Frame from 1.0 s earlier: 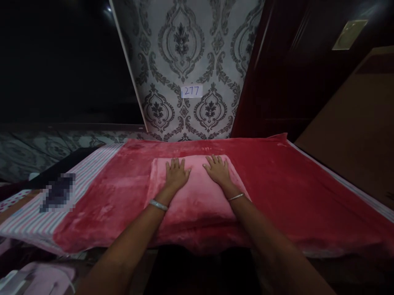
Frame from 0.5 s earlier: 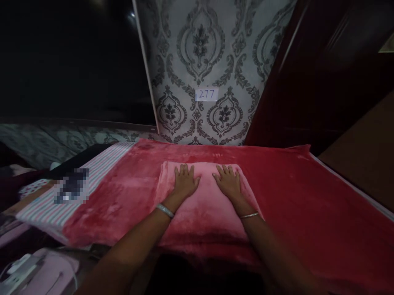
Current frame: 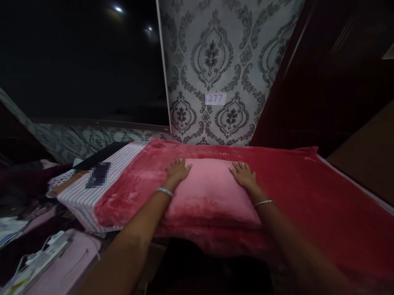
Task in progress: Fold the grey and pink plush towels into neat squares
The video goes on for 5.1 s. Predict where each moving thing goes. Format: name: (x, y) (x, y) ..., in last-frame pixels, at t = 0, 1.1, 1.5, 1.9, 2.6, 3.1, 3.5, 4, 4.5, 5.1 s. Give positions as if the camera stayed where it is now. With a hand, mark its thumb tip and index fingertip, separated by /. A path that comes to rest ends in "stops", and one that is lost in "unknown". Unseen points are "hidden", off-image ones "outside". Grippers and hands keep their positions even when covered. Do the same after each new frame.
left hand: (191, 165)/(184, 159) (189, 169)/(182, 164) (214, 209)/(211, 190) (214, 205)/(211, 187) (184, 201)/(182, 188) (177, 194)/(169, 182) (171, 191)/(169, 182) (207, 201)/(205, 182) (206, 205)/(204, 187) (195, 161)/(191, 157)

